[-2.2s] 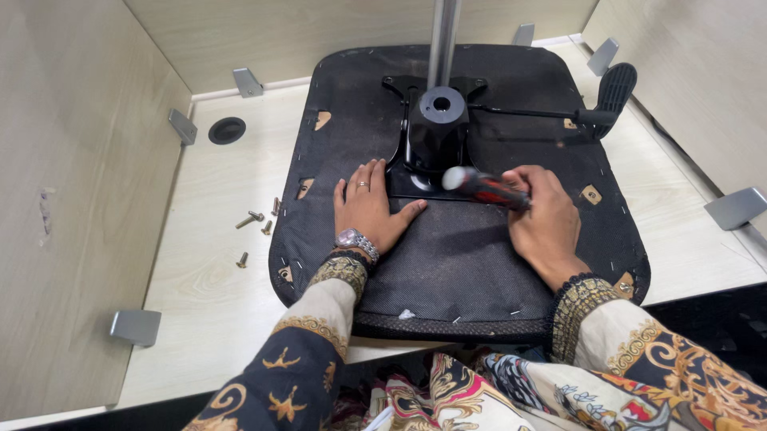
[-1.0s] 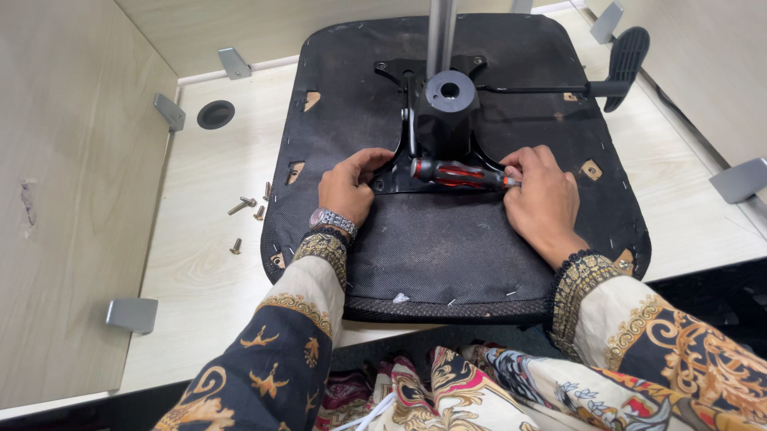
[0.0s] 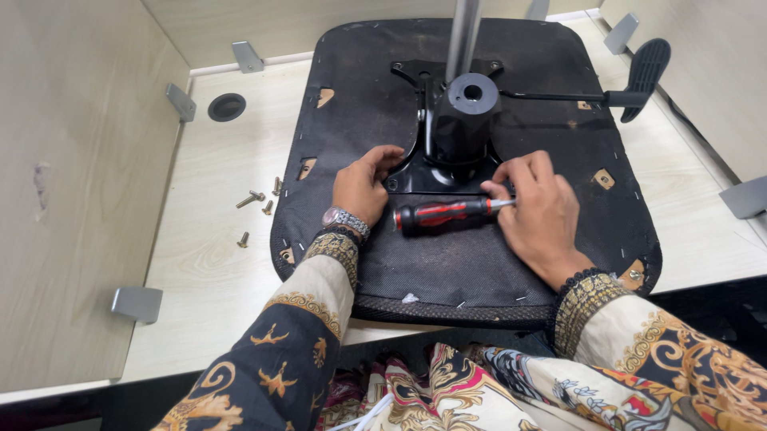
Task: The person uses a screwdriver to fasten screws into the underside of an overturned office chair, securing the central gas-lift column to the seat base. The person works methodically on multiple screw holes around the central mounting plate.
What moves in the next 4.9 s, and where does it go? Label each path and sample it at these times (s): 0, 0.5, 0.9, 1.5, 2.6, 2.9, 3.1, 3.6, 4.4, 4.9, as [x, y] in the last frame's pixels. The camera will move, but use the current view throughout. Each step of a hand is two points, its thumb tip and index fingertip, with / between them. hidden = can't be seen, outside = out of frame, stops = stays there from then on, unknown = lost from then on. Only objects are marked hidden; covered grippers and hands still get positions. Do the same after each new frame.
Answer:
red and black screwdriver: [446, 213] [298, 153] [262, 162] [321, 115] [553, 170] [549, 164] [550, 162] [542, 162] [534, 165] [531, 167]
small metal screw: [258, 195] [239, 198] [227, 200] [287, 153] [385, 179] [394, 179] [394, 176] [389, 175] stops
left hand: [374, 176]/[397, 150] [234, 192]/[245, 168] [237, 202]/[235, 190] [298, 153]/[294, 152] [389, 184]/[383, 163] [393, 183]/[390, 166] [394, 181]/[389, 166] [390, 179]/[388, 171] [393, 182]/[382, 155] [398, 178]/[391, 165]
right hand: [487, 184]/[501, 181] [325, 185]/[331, 195] [287, 194]/[285, 203] [326, 162]/[338, 195] [465, 178]/[459, 188] [460, 178]/[457, 187] [459, 178]/[457, 189] [452, 181]/[452, 188] [445, 185]/[445, 188] [443, 188]/[442, 191]

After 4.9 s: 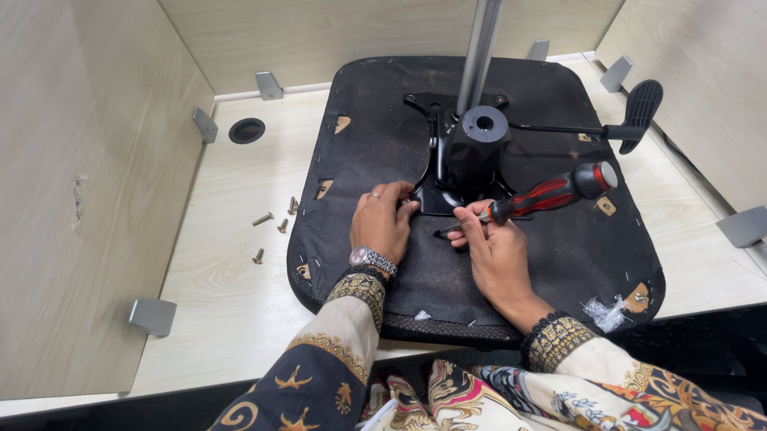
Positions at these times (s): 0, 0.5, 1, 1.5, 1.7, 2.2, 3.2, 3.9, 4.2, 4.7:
red and black screwdriver: [545, 195] [544, 199] [548, 184] [488, 153] [480, 147] [466, 142] [431, 120] [418, 130] [425, 126] [428, 136]
right hand: [460, 213]/[458, 216] [459, 216]/[457, 217] [456, 197]/[454, 202] [419, 178]/[426, 186] [414, 177]/[421, 181] [412, 181]/[417, 183] [414, 141]/[434, 86] [396, 128]/[411, 84] [409, 142]/[422, 84] [414, 137]/[456, 104]

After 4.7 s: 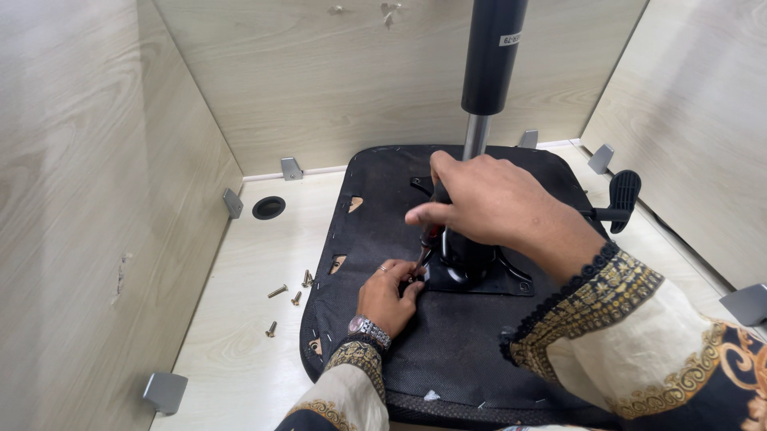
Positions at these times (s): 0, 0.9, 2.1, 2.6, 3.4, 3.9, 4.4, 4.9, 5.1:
red and black screwdriver: [433, 223] [421, 227] [415, 225] [422, 230] [423, 232] [419, 231] [421, 237] stops
right hand: [420, 224]/[455, 196] [402, 229]/[421, 200] [396, 228]/[389, 193] [399, 228]/[425, 204] [401, 227]/[435, 196] [391, 222]/[427, 190] [396, 215]/[433, 207] [391, 230]/[427, 221] [388, 234]/[421, 200]

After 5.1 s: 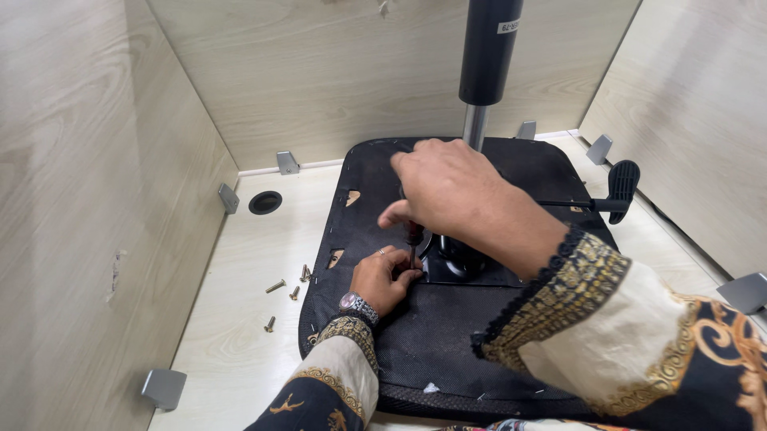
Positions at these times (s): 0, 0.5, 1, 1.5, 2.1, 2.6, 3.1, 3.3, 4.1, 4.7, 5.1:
right hand: [384, 224]/[417, 189] [377, 200]/[429, 206] [397, 198]/[429, 196] [394, 209]/[426, 190] [408, 206]/[414, 184] [431, 207]/[415, 213] [396, 206]/[396, 172] [419, 206]/[415, 204] [434, 222]/[409, 209] [400, 193]/[433, 177] [420, 207]/[421, 200]

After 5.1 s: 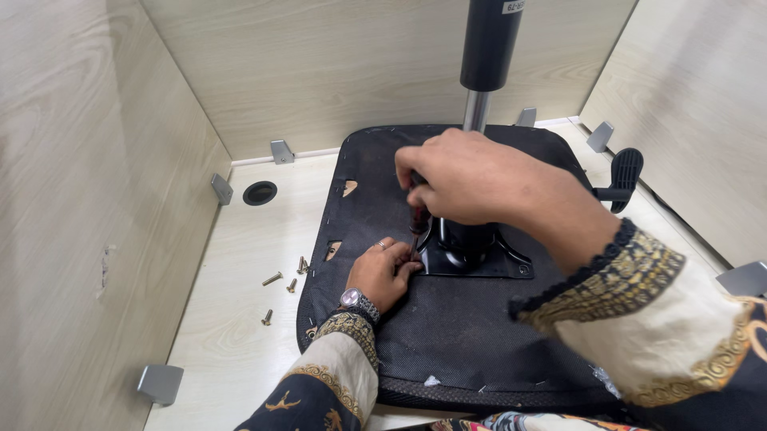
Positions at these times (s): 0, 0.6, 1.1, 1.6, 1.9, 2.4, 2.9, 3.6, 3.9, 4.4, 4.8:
red and black screwdriver: [418, 212] [421, 212] [423, 207] [419, 210] [425, 205] [422, 213] [429, 214] [422, 214] [424, 206] [420, 214] [436, 204]
right hand: [420, 196]/[420, 189] [400, 188]/[435, 175] [422, 196]/[432, 181] [421, 204]/[419, 189] [401, 174]/[451, 192] [399, 190]/[438, 187] [430, 213]/[428, 202] [422, 219]/[418, 199] [396, 180]/[456, 197] [397, 194]/[446, 195] [420, 220]/[422, 186]

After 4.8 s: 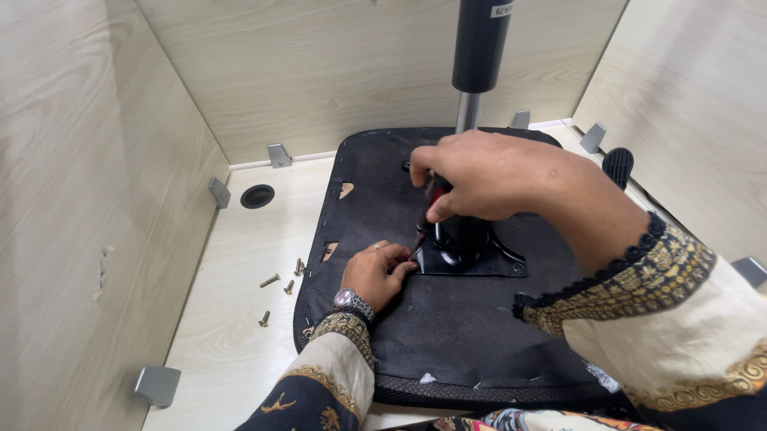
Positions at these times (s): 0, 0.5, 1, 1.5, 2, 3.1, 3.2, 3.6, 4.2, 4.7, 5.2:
red and black screwdriver: [433, 201] [419, 210] [420, 205] [435, 198] [419, 205] [430, 199] [427, 200] [443, 191] [427, 198] [441, 196] [452, 201]
right hand: [417, 217]/[419, 183] [393, 195]/[449, 190] [422, 198]/[413, 187] [407, 173]/[473, 188] [435, 186]/[424, 171] [429, 187]/[437, 168] [414, 185]/[441, 172] [427, 167]/[482, 182] [427, 183]/[426, 169] [445, 195]/[432, 166] [440, 172]/[504, 197]

